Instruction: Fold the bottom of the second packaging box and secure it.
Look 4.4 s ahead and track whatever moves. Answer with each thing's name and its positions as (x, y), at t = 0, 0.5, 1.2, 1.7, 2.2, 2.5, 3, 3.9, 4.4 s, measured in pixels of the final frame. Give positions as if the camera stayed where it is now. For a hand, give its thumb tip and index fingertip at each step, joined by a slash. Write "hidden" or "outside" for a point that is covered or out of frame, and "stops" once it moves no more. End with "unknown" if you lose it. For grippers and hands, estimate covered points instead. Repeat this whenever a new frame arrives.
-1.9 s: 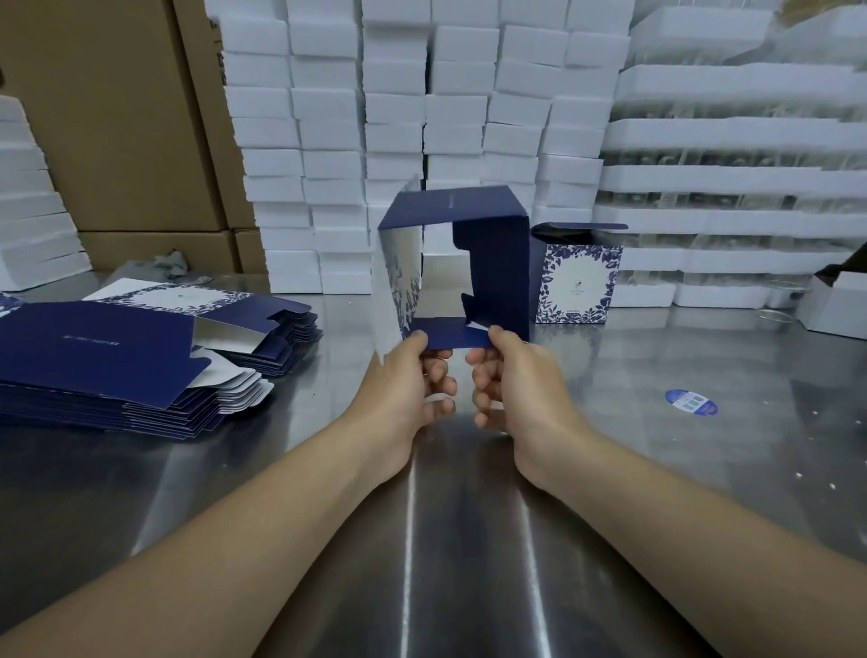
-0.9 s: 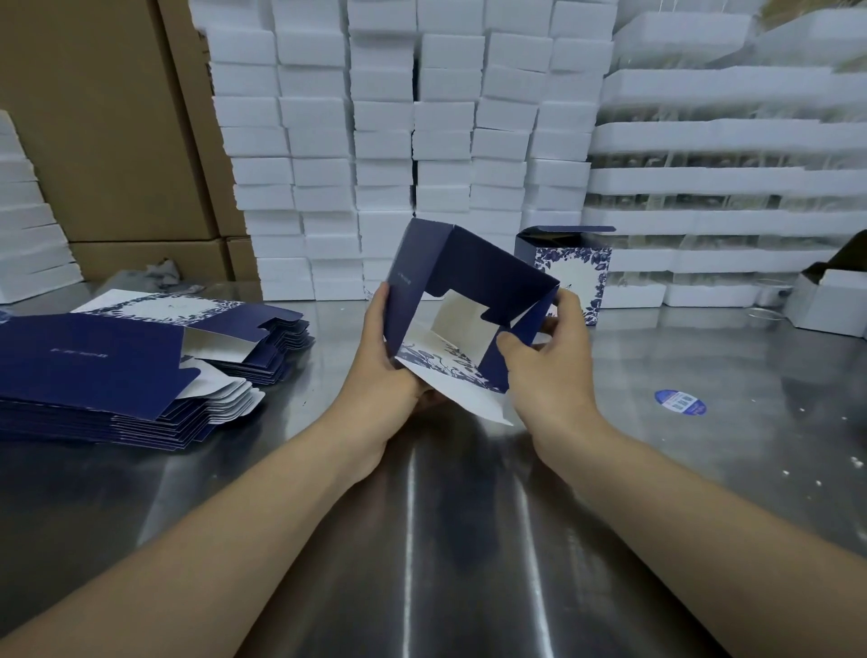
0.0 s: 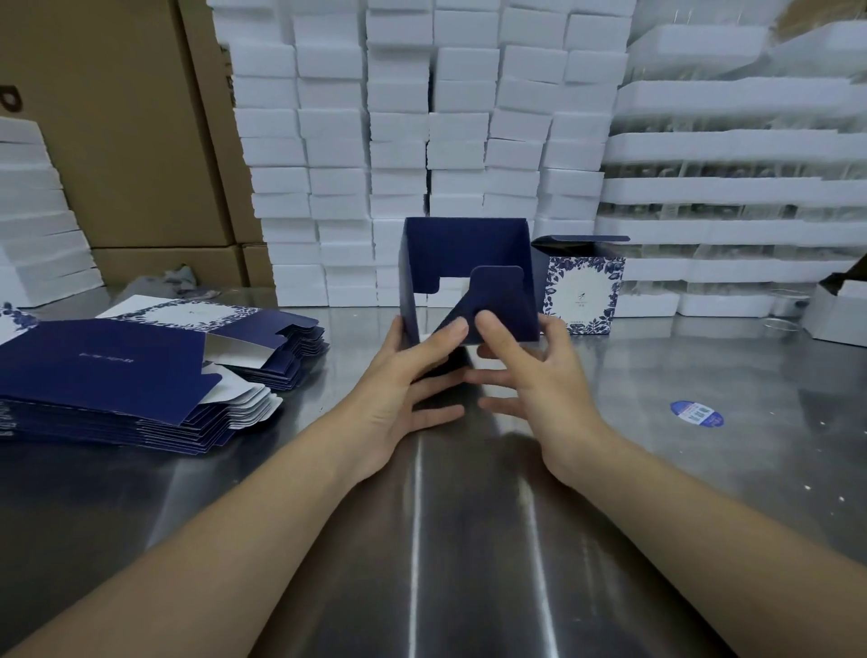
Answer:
navy floral packaging box: (469, 282) (460, 295) (491, 283) (500, 265) (490, 269) (481, 268) (481, 276) (468, 282) (453, 285)
left hand: (473, 331)/(456, 309) (452, 329)/(445, 317) (454, 341)/(447, 373) (458, 342)/(449, 379) (461, 340)/(453, 374) (474, 343)/(460, 379) (470, 349)/(466, 384) (429, 355)/(444, 375) (422, 346)/(418, 372)
right hand: (479, 313)/(505, 310) (483, 316)/(510, 319) (506, 329)/(499, 363) (468, 352)/(481, 375) (476, 351)/(487, 373) (479, 353)/(490, 374) (486, 354)/(492, 378) (494, 347)/(494, 372) (501, 338)/(492, 368)

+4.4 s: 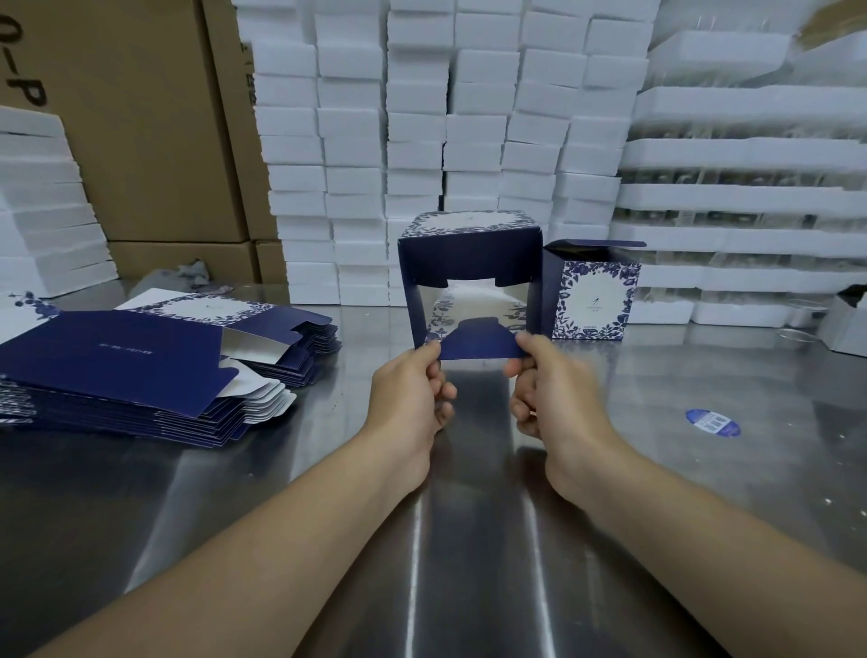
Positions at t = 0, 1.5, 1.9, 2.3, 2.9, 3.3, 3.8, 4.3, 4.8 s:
navy floral packaging box: (471, 286) (481, 361) (480, 360) (478, 359) (471, 359) (471, 362) (471, 359) stops
left hand: (438, 346)/(435, 372) (462, 339)/(425, 300) (453, 343)/(427, 297) (464, 340)/(429, 297) (472, 355)/(422, 300) (457, 363)/(412, 293) (440, 370)/(414, 290) (468, 347)/(427, 289) (444, 351)/(420, 286)
right hand: (518, 340)/(509, 371) (508, 340)/(534, 297) (508, 349)/(532, 295) (501, 344)/(529, 296) (491, 361)/(523, 294) (503, 361)/(522, 301) (503, 370)/(522, 297) (501, 341)/(526, 301) (502, 350)/(523, 299)

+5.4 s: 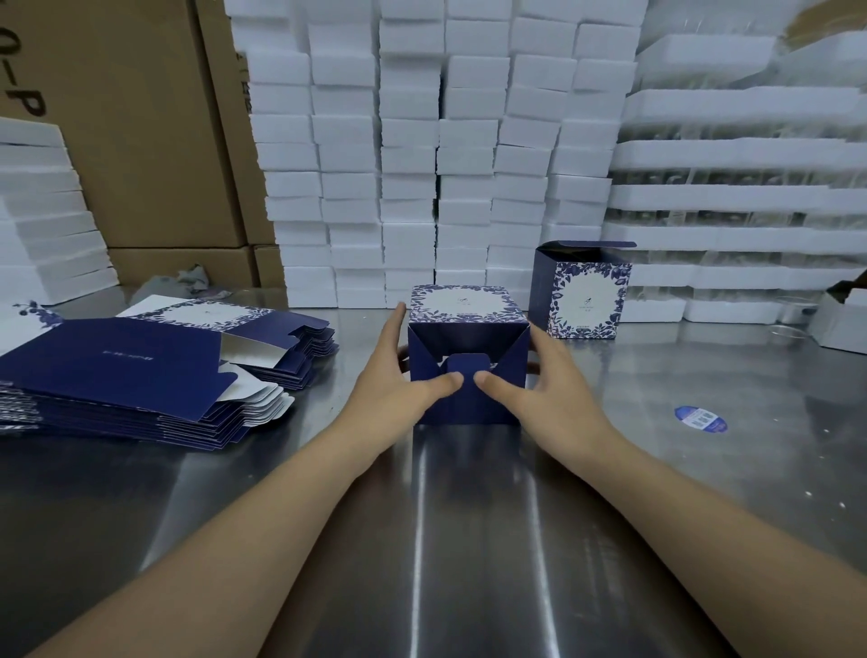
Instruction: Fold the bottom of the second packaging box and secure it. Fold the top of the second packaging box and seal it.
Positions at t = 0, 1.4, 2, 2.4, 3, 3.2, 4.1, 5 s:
navy floral packaging box: (467, 354) (459, 304) (478, 303) (488, 301) (466, 295) (456, 302) (554, 325) (535, 300)
left hand: (460, 377)/(407, 299) (403, 290)/(413, 291) (428, 303)/(447, 352) (432, 301)/(453, 351) (390, 295)/(375, 344) (361, 290)/(371, 327) (460, 299)/(472, 342) (435, 303)/(446, 264)
right hand: (477, 373)/(502, 316) (486, 331)/(495, 328) (538, 342)/(510, 339) (558, 341)/(521, 331) (556, 295)/(562, 266) (557, 324)/(574, 286) (492, 347)/(482, 348) (502, 315)/(495, 261)

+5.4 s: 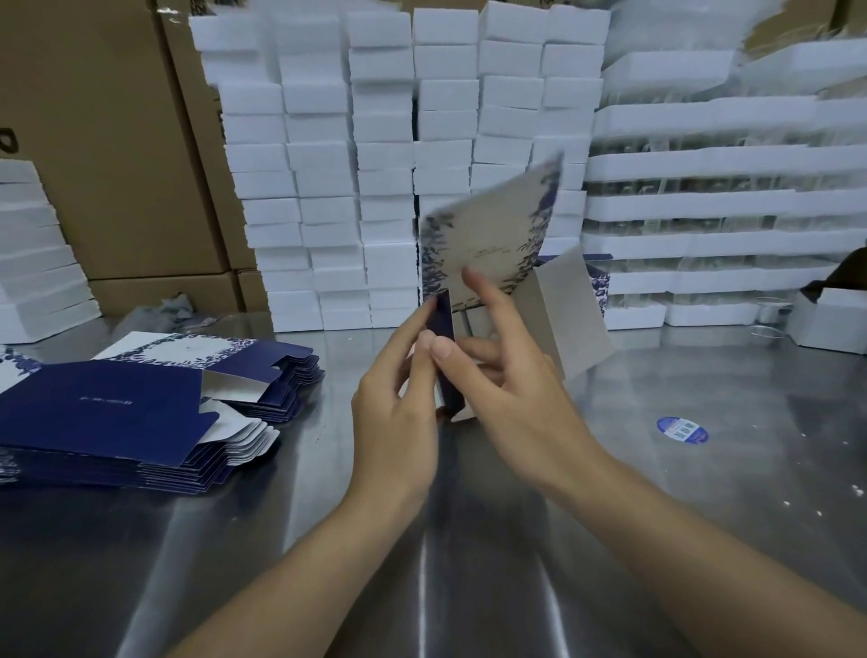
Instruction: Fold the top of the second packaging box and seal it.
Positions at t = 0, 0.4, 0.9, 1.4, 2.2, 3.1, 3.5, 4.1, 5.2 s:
navy floral packaging box: (499, 326) (469, 334) (411, 333) (447, 331) (447, 330) (465, 334) (446, 331) stops
left hand: (427, 330)/(432, 292) (426, 335)/(373, 320) (388, 356)/(382, 373) (432, 367)/(442, 408) (435, 389)/(483, 434) (423, 376)/(474, 416) (412, 385)/(447, 399) (429, 389)/(468, 419) (412, 379)/(441, 395)
right hand: (437, 338)/(466, 262) (462, 361)/(440, 302) (394, 406)/(410, 438) (445, 381)/(431, 423) (447, 378)/(440, 422) (450, 383)/(442, 419) (471, 388)/(454, 420) (464, 388)/(450, 422) (460, 397)/(448, 416)

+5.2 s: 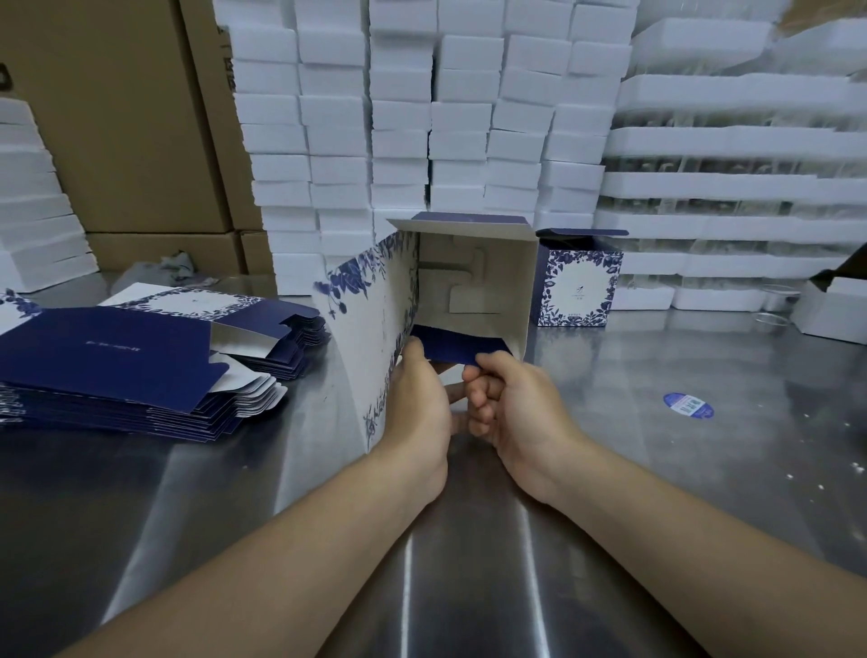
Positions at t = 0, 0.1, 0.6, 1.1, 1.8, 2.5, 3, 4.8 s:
navy floral packaging box: (461, 296) (459, 296) (472, 291) (470, 294) (454, 292) (429, 315) (448, 317) (482, 294)
left hand: (425, 341)/(453, 359) (441, 339)/(460, 358) (450, 345)/(484, 374) (417, 344)/(452, 364) (406, 344)/(444, 346) (381, 323)/(400, 311) (410, 286)/(429, 299) (491, 302)/(441, 236)
right hand: (473, 361)/(461, 378) (469, 358)/(459, 378) (452, 360)/(444, 378) (453, 360)/(444, 381) (465, 368)/(468, 385) (546, 288)/(499, 313) (477, 320)/(481, 302) (531, 349)/(520, 357)

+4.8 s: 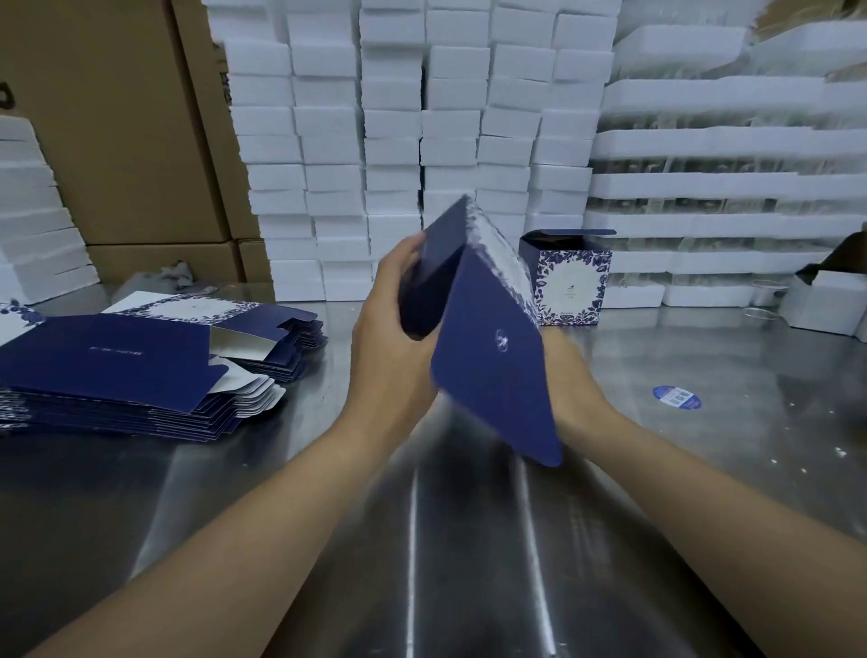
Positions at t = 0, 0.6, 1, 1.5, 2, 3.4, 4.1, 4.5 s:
navy floral packaging box: (471, 292) (499, 256) (524, 250) (497, 253) (485, 254) (480, 268) (476, 264) (433, 266)
left hand: (478, 297)/(430, 237) (438, 325)/(477, 329) (446, 325)/(468, 356) (451, 320)/(479, 382) (437, 321)/(471, 367) (439, 331)/(447, 359) (435, 340)/(445, 361) (421, 313)/(449, 327)
right hand: (521, 345)/(510, 353) (494, 306)/(491, 346) (463, 332)/(456, 357) (450, 341)/(457, 370) (469, 336)/(461, 363) (491, 332)/(483, 357) (481, 334)/(478, 361) (462, 348)/(458, 368)

